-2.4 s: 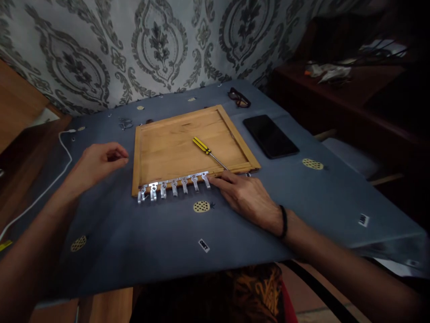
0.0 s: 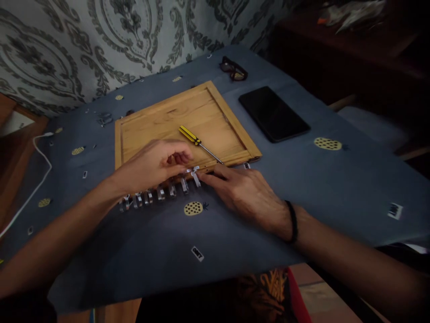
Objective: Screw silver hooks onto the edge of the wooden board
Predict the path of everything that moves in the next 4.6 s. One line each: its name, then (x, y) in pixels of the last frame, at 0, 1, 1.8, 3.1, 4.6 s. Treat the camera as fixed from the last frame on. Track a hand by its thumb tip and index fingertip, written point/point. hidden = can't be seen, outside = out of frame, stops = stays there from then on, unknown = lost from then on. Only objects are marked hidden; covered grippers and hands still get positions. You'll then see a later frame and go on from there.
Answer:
yellow and black screwdriver: (198, 143) (198, 143) (198, 143) (201, 132) (167, 144)
left hand: (188, 167)/(190, 166) (202, 189)/(190, 177) stops
right hand: (212, 180)/(194, 175) (210, 181)/(195, 176) (216, 178)/(196, 174) (192, 138)/(205, 126) (154, 161)/(179, 144)

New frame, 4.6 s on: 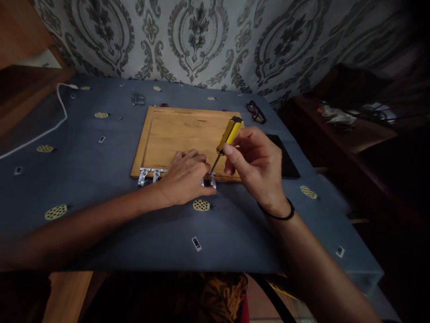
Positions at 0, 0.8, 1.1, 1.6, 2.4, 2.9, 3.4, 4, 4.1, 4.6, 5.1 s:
yellow and black screwdriver: (225, 142) (240, 146) (239, 146) (246, 138) (242, 145) (240, 145) (237, 144) (234, 147) (233, 146) (240, 148) (241, 146)
right hand: (217, 149)/(229, 146) (234, 148)/(251, 149) (233, 148)/(250, 149) (222, 137)/(237, 145) (228, 143)/(236, 148) (224, 147)/(234, 147) (231, 143)/(226, 141) (228, 146)/(228, 144) (230, 145)/(225, 140) (234, 145)/(241, 152) (234, 142)/(242, 151)

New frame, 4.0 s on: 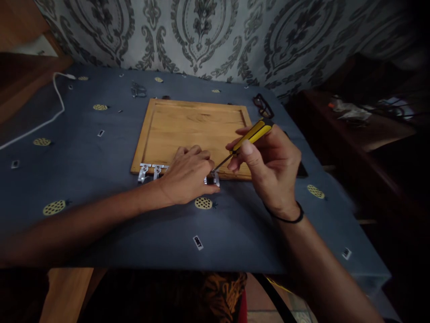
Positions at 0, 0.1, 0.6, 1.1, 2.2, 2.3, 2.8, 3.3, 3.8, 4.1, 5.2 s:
yellow and black screwdriver: (243, 143) (242, 142) (250, 144) (251, 142) (237, 141) (230, 140) (232, 138) (250, 136) (246, 139) (245, 140) (242, 142)
right hand: (237, 142)/(236, 140) (238, 141)/(233, 135) (243, 140)/(250, 149) (243, 137)/(251, 148) (219, 151)/(240, 144) (213, 151)/(232, 138) (215, 150)/(232, 142) (245, 129)/(248, 132) (237, 134)/(244, 137) (235, 139)/(244, 141) (230, 146)/(235, 135)

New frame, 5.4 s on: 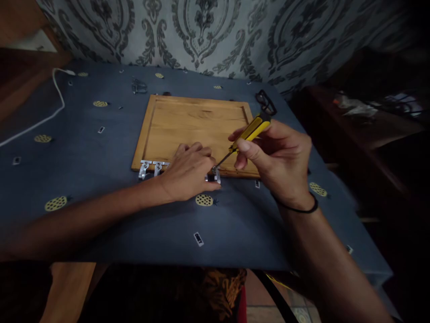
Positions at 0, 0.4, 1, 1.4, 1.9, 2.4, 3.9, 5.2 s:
yellow and black screwdriver: (243, 138) (256, 136) (249, 138) (249, 140) (256, 139) (250, 142) stops
right hand: (230, 142)/(236, 140) (249, 129)/(263, 137) (229, 142)/(252, 141) (222, 148)/(243, 143) (244, 129)/(257, 141) (232, 138)/(249, 144) (251, 127)/(256, 141) (241, 133)/(254, 137)

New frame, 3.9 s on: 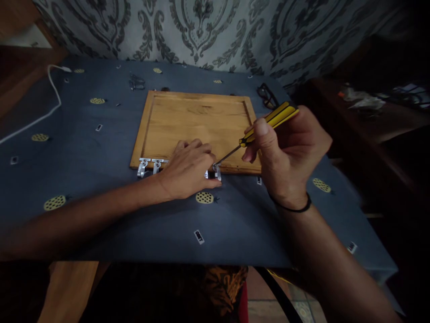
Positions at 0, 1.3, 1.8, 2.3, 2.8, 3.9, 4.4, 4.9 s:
yellow and black screwdriver: (255, 134) (253, 136) (252, 135) (253, 134) (252, 135) (271, 129) (252, 135) (253, 137)
right hand: (252, 120)/(258, 135) (242, 128)/(256, 131) (244, 130)/(254, 137) (244, 126)/(252, 136) (240, 133)/(250, 137) (258, 119)/(264, 134) (242, 127)/(251, 138) (236, 134)/(246, 136)

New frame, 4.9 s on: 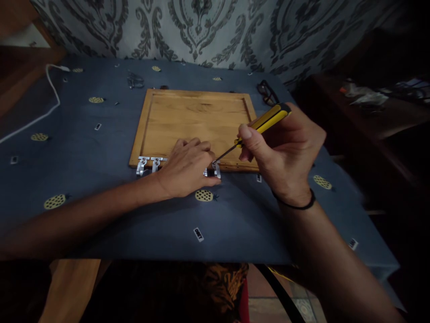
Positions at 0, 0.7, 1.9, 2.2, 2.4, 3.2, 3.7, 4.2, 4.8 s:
yellow and black screwdriver: (251, 133) (247, 133) (250, 132) (250, 134) (246, 134) (256, 133) (249, 135) (249, 135) (262, 128)
right hand: (234, 130)/(244, 132) (233, 136)/(237, 132) (229, 133)/(252, 139) (234, 133)/(242, 127) (235, 133)/(238, 134) (242, 124)/(256, 137) (228, 135)/(241, 133) (231, 132)/(246, 144) (252, 115)/(257, 140)

